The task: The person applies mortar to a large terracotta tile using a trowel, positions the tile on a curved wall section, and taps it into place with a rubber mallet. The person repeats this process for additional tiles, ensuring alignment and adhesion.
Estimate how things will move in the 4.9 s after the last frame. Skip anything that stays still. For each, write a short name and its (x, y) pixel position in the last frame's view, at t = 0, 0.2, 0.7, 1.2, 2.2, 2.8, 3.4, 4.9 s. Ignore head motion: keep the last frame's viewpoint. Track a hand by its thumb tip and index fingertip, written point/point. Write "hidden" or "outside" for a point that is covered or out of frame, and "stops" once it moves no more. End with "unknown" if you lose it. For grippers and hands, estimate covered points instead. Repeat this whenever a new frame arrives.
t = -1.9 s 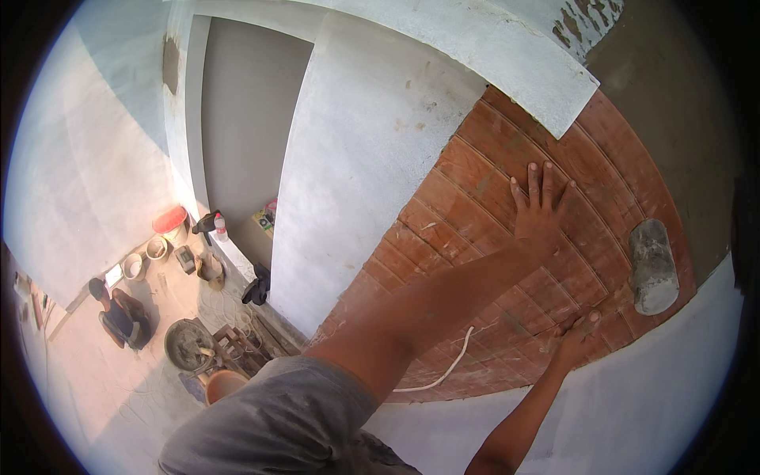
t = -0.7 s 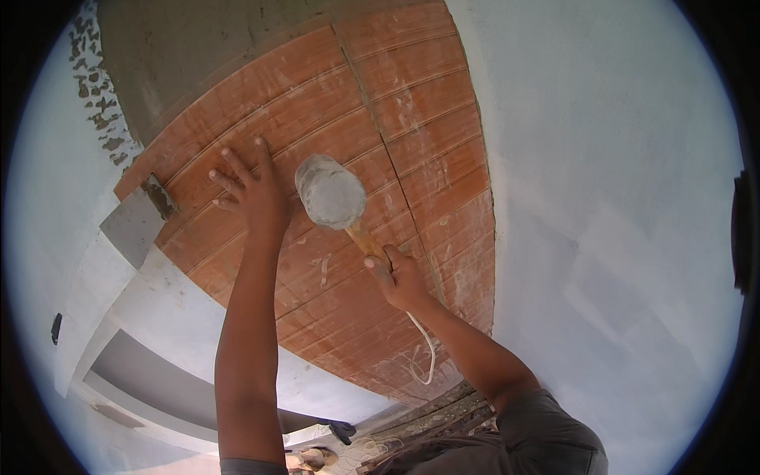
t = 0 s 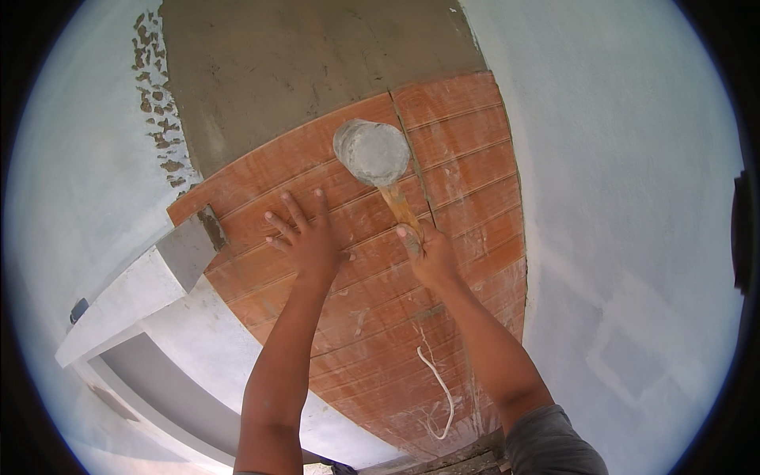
rubber mallet with wooden handle: (381, 170) (384, 161) (366, 157) (310, 213) (319, 239) (392, 186) (359, 234) (384, 190)
right hand: (397, 235)/(404, 236) (407, 220)/(410, 224) (380, 219)/(394, 230) (336, 243)/(351, 234) (351, 265)/(363, 258) (397, 251)/(403, 253) (381, 280)/(390, 281) (401, 250)/(412, 264)

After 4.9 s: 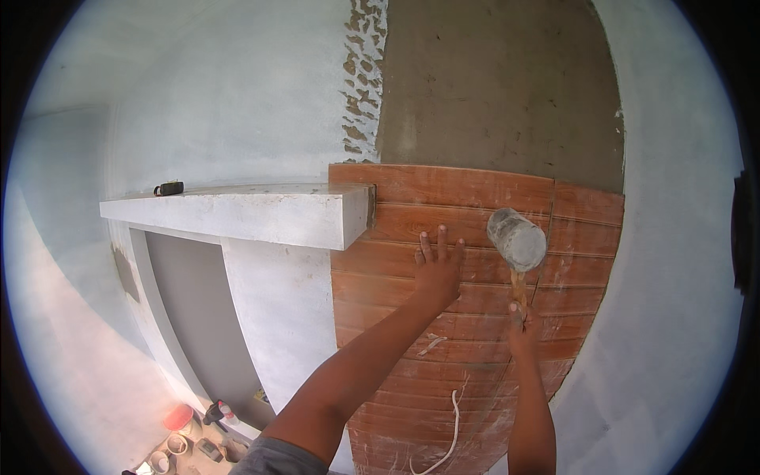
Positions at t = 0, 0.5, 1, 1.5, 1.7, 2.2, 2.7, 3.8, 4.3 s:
rubber mallet with wooden handle: (518, 253) (496, 456) outside outside hidden outside outside hidden outside
left hand: (455, 291)/(454, 241) (365, 155)/(352, 160) (372, 158)/(357, 160) (386, 381)/(422, 362) outside outside outside outside outside
right hand: (508, 305)/(506, 319) (476, 473)/(479, 467) outside unknown

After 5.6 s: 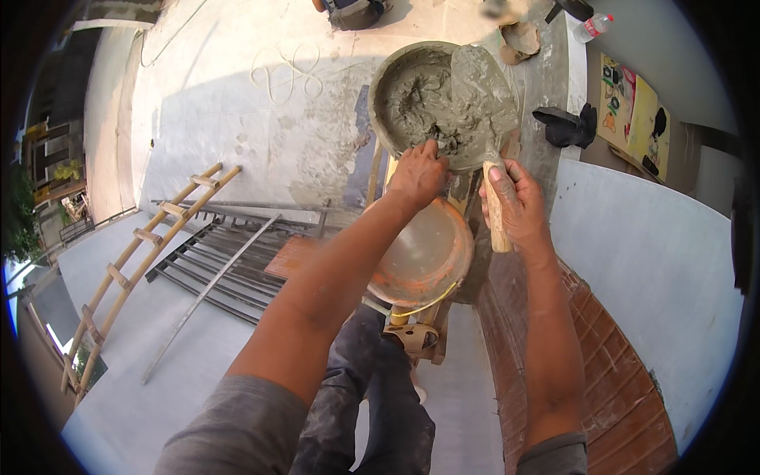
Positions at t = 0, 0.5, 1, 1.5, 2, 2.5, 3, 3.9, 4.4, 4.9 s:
metal trowel with wooden handle: (488, 133) (480, 155) (497, 189) (485, 155) (505, 236) (535, 164) (467, 125) (424, 104) (463, 128) (484, 388)
left hand: (450, 175)/(439, 169) (377, 112)/(365, 126) (374, 102)/(365, 120) (436, 299)/(424, 312) (431, 366)/(415, 374) (440, 364)/(424, 369) (453, 362)/(439, 367) (470, 357)/(459, 364) (468, 349)/(456, 354) (241, 259)/(225, 252)
right hand: (492, 170)/(485, 175) (485, 193)/(497, 178) (512, 217)/(516, 204) (493, 179)/(488, 186) (507, 253)/(505, 268) (558, 196)/(565, 182) (496, 142)/(503, 137) (446, 124)/(458, 112) (476, 162)/(485, 143) (467, 423)/(483, 412)

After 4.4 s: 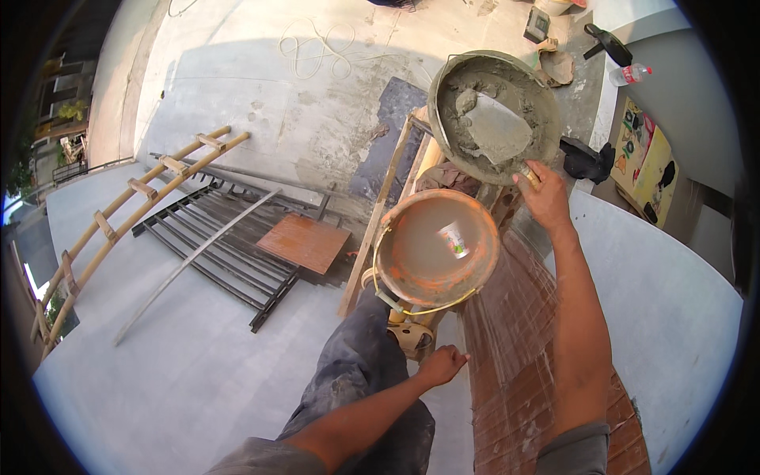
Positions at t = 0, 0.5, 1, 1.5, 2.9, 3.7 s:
metal trowel with wooden handle: (507, 142) (492, 396) hidden hidden hidden hidden
left hand: (467, 356)/(454, 360) (253, 230)/(234, 220) (618, 224)/(606, 130) unknown
right hand: (515, 178)/(525, 162) (469, 428)/(486, 418) unknown

